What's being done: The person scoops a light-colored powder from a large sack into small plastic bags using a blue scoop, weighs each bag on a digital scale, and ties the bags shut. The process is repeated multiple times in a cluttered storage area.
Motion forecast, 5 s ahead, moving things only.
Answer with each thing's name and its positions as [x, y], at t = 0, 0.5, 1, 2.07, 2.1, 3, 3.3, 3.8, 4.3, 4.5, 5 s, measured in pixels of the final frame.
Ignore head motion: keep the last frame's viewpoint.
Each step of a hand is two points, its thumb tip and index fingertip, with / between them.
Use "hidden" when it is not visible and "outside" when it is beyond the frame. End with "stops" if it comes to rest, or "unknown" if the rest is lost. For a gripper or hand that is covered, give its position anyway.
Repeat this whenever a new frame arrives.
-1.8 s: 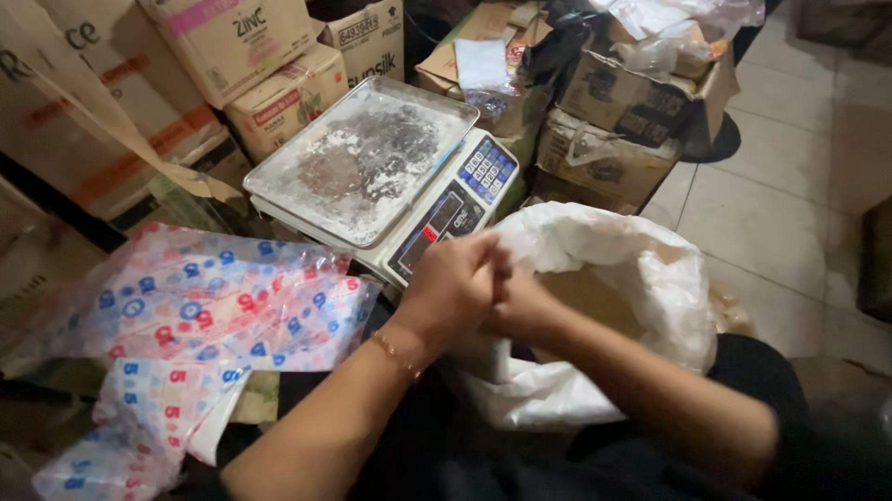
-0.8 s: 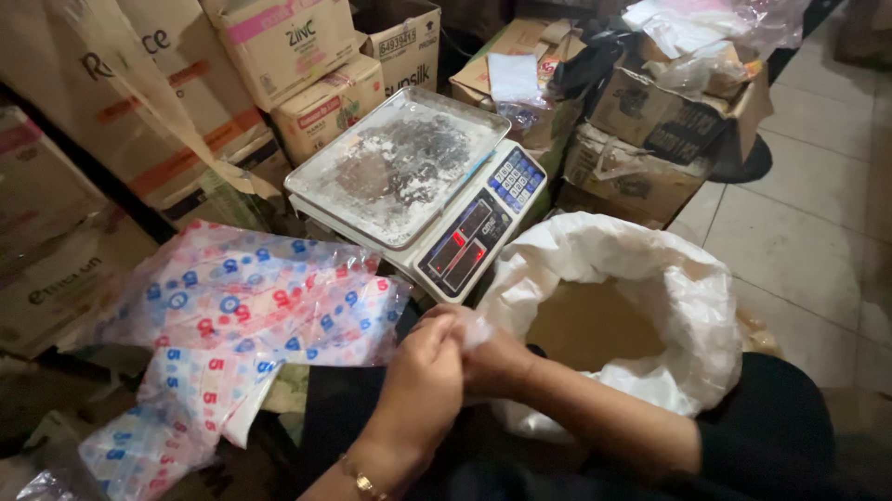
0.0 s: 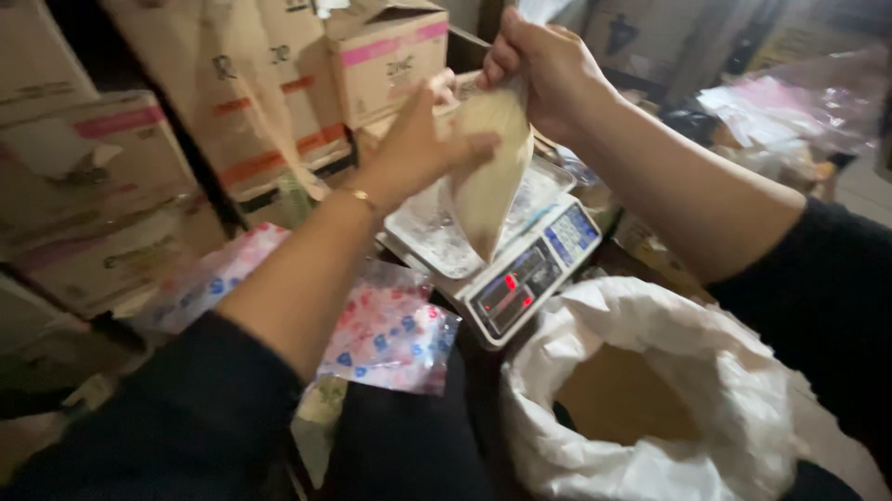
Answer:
filled plastic bag of powder: [491, 174] [457, 194] [463, 199] [470, 194] [472, 193] [471, 182] [468, 185] [476, 197] stops
left hand: [494, 139]/[450, 75] [485, 143]/[464, 130] [488, 130]/[480, 141] [502, 119]/[491, 110] [510, 109]/[497, 103] [482, 84]/[487, 77] [459, 106]/[463, 107] [468, 118]/[466, 117] [476, 118]/[474, 114] [479, 115]/[476, 113] [482, 119]/[470, 102]
right hand: [503, 8]/[512, 56] [439, 42]/[454, 78] [511, 28]/[508, 59] [520, 129]/[512, 136] [524, 125]/[512, 130] [502, 96]/[498, 97] [479, 116]/[481, 113] [479, 105]/[484, 109] [486, 118]/[493, 114] [486, 114]/[493, 109] [491, 122]/[489, 119]

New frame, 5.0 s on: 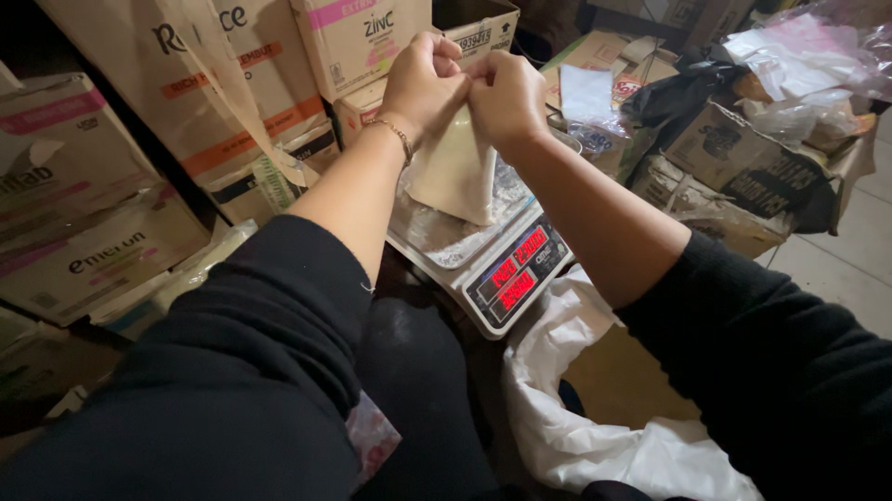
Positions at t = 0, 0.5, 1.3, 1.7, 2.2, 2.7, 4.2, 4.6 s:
left hand: [467, 77]/[452, 56] [469, 78]/[453, 60] [455, 71]/[446, 58] [458, 66]/[450, 63] [454, 71]/[455, 83] [460, 70]/[461, 79] [481, 83]/[460, 78] [461, 80]/[453, 81]
right hand: [477, 79]/[475, 76] [475, 81]/[479, 82] [461, 80]/[473, 88] [468, 76]/[477, 78] [475, 76]/[475, 60] [480, 78]/[487, 77] [485, 60]/[477, 71] [464, 66]/[461, 80]

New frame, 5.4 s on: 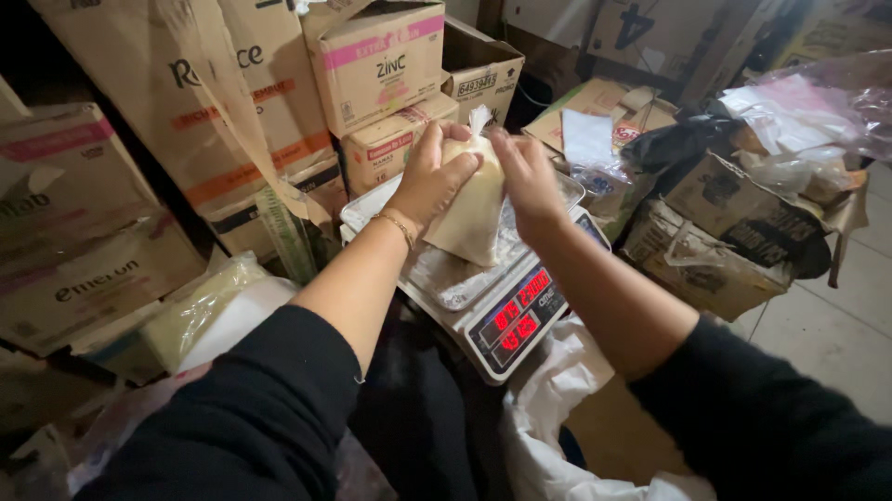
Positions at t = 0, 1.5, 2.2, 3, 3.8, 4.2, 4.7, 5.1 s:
filled plastic bag of powder: [470, 202] [700, 365] outside [842, 495] hidden hidden hidden hidden
large white sack of powder: [629, 435] [629, 435] [629, 435] [669, 430] [642, 431] [630, 445] [654, 463] [633, 452]
left hand: [477, 155]/[465, 135] [703, 308]/[665, 327] [824, 500]/[789, 436] [868, 487]/[850, 407] [608, 407]/[633, 349] [587, 369]/[595, 336] [563, 372]/[568, 347] [628, 398]/[651, 356]
right hand: [498, 137]/[495, 147] [740, 379]/[690, 354] outside [808, 454]/[814, 440] [744, 439]/[782, 377] [754, 426]/[740, 416] [760, 410]/[732, 398] [706, 379]/[707, 359]

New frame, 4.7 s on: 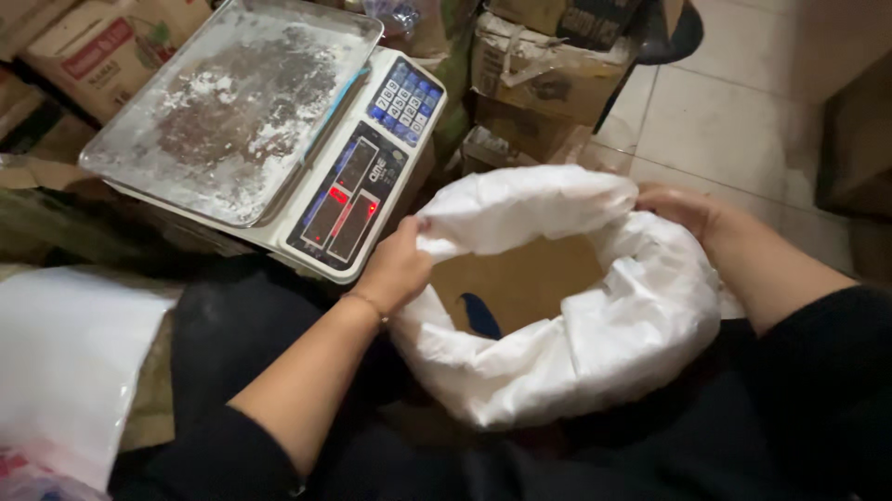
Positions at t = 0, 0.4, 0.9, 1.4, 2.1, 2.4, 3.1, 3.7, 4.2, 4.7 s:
large white sack of powder: [544, 292] [524, 289] [531, 270] [529, 282] [506, 305] stops
red and blue printed pack of plastic bags: [35, 480] [35, 480] [35, 480] [35, 480] [35, 480] outside outside [76, 410] [155, 377] [165, 374]
left hand: [418, 248]/[423, 219] [498, 245]/[508, 194] [466, 210]/[465, 206] [475, 224]/[461, 182] outside [0, 465]/outside [123, 419]/[102, 377] [236, 398]/[225, 373] [62, 302]/[51, 302] [108, 338]/[92, 304]
right hand: [622, 206]/[599, 204] [571, 195]/[570, 174] [577, 251]/[582, 184] [600, 216]/[599, 223] [284, 253]/[285, 258] [235, 320]/[218, 307] [235, 207]/[202, 256] [350, 269]/[338, 260] [350, 279]/[336, 265] [376, 283]/[376, 274]

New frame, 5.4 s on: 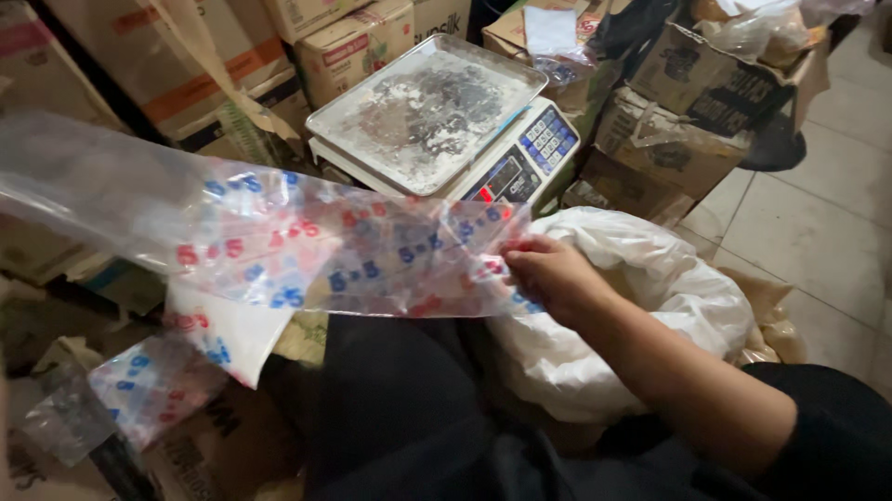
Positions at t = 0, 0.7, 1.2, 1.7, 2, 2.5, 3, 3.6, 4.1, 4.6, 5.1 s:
red and blue printed pack of plastic bags: [355, 253] [338, 274] stops
small clear plastic bag: [118, 195] [429, 186] [653, 229] [658, 247] [634, 242] [607, 277] [618, 281] [632, 257] [594, 226] [566, 230] [579, 270]
left hand: [114, 192]/[114, 197] [466, 107]/[482, 50] [639, 165]/[659, 119] [635, 221]/[610, 223] [616, 210]/[611, 223] [599, 207]/[604, 226] [612, 222]/[617, 251] [596, 222]/[628, 222] [559, 184]/[579, 170] [537, 182]/[559, 173] [550, 224]/[581, 219]
right hand: [510, 254]/[505, 252] [547, 185]/[532, 192] [712, 165]/[696, 161] [638, 154]/[628, 154] [615, 151]/[614, 147] [597, 239]/[620, 211] [635, 228]/[647, 217] [689, 216]/[637, 206] [574, 371]/[560, 341] [586, 309]/[578, 306] [565, 339]/[559, 334]

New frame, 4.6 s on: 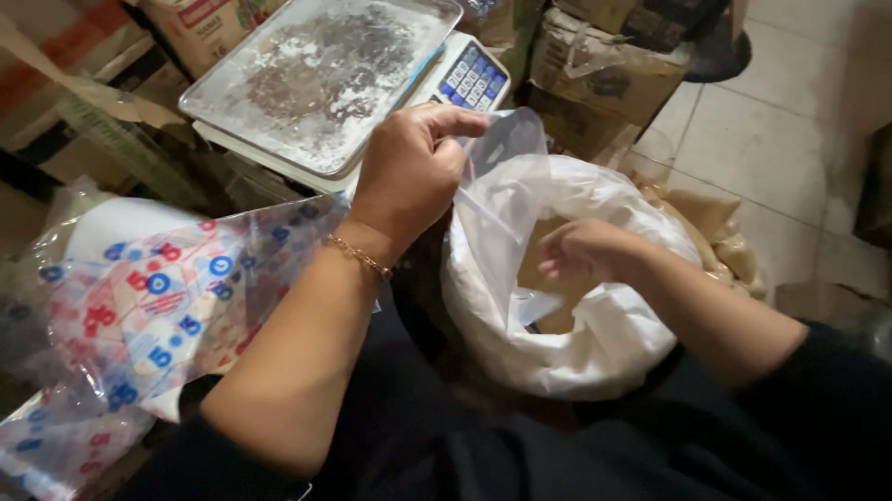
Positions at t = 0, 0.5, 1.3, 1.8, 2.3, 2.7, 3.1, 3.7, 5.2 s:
small clear plastic bag: [499, 195] [523, 235] [539, 249] [537, 237] [539, 222] [536, 223] [543, 233] [561, 206] [549, 244]
translucent plastic scoop cup: hidden hidden hidden hidden hidden hidden [560, 246] [657, 193] [740, 87]
left hand: [455, 143]/[482, 126] [484, 187]/[520, 175] [482, 228]/[510, 219] [486, 234]/[513, 225] [490, 229]/[516, 220] [485, 225]/[512, 215] [484, 208]/[513, 198] [517, 156]/[537, 142] [536, 199]/[551, 157]
right hand: [546, 265]/[538, 262] [533, 293]/[527, 289] [573, 299]/[573, 294] [573, 296]/[574, 293] [555, 293]/[556, 292] [530, 291]/[528, 295] [561, 261]/[543, 254] [699, 238]/[667, 193] [784, 96]/outside

